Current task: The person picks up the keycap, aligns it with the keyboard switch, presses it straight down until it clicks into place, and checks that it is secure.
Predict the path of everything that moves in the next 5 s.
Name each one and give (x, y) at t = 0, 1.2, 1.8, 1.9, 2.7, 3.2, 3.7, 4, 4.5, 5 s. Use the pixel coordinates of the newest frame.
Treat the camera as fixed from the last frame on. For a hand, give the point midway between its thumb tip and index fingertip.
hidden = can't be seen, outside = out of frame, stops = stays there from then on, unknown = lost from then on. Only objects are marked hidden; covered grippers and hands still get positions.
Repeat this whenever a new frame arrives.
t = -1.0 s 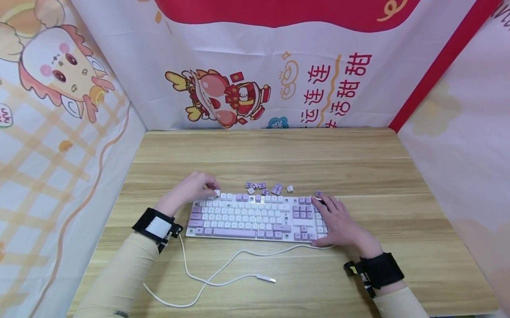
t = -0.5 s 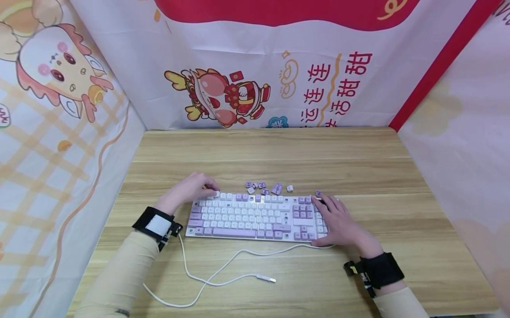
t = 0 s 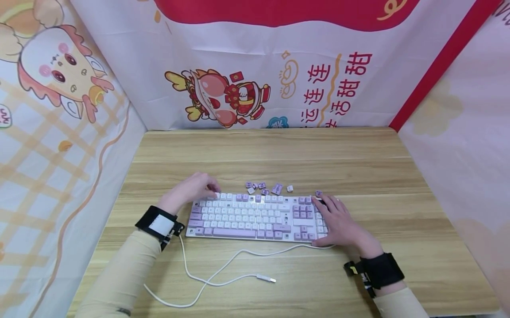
left hand: (216, 195) (215, 196) (213, 196) (214, 196) (218, 190) (227, 190) (243, 185) stops

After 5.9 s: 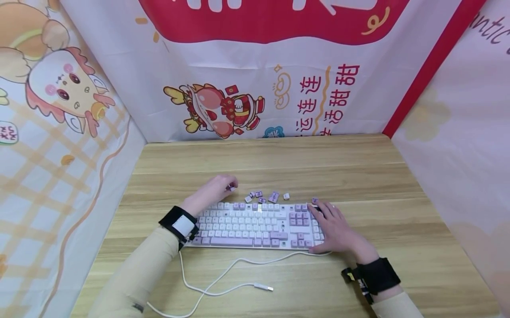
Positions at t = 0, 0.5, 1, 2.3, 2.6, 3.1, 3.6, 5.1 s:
purple keycap: (230, 186) (232, 187) (233, 186) (245, 198) (246, 202) (248, 204) stops
left hand: (232, 189) (231, 187) (233, 186) (244, 198) (246, 202) (248, 202) (248, 204) (247, 207)

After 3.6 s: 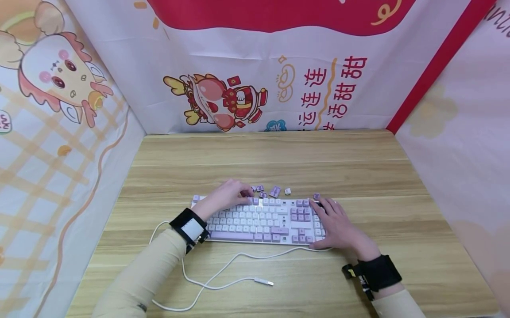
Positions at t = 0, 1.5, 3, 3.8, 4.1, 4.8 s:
white keycap: (249, 194) (249, 194) (249, 194) (245, 190) (244, 186) (240, 184)
left hand: (250, 199) (249, 202) (247, 192) (243, 192) (243, 188) (239, 186)

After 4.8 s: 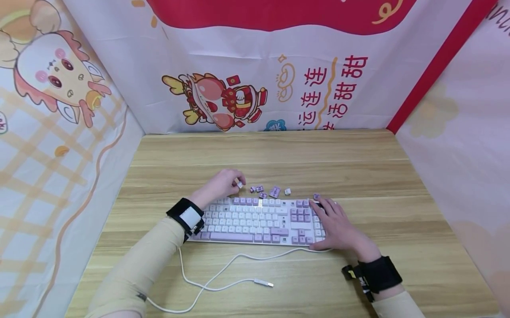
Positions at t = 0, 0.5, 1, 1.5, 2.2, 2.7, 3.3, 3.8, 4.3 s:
white keycap: (240, 185) (241, 183) (240, 182) (235, 184) (227, 196) (225, 204) stops
left hand: (238, 187) (239, 185) (239, 185) (235, 187) (225, 197) (223, 206) stops

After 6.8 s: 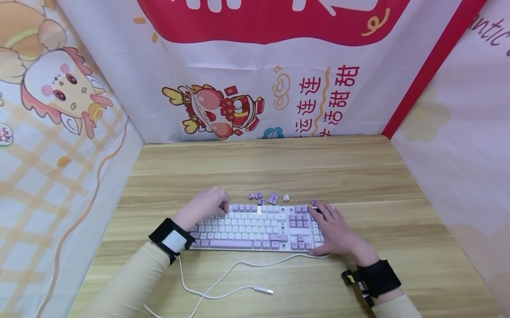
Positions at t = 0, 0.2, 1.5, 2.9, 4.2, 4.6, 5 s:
purple keycap: (252, 196) (252, 196) (251, 194) (246, 193) (209, 199) (200, 204) (193, 209)
left hand: (222, 214) (225, 212) (250, 195) (245, 193) (207, 200) (199, 204) (190, 208)

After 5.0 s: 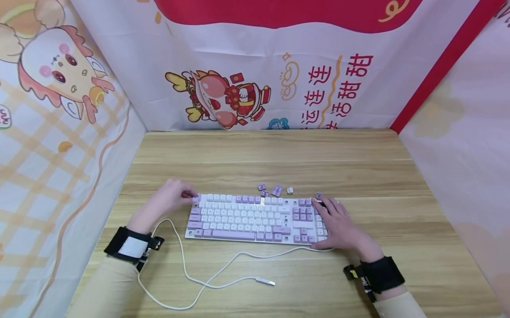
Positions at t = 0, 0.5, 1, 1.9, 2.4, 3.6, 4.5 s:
left hand: (193, 199) (193, 203) (193, 202) (192, 203) (192, 203) (194, 204) (217, 192)

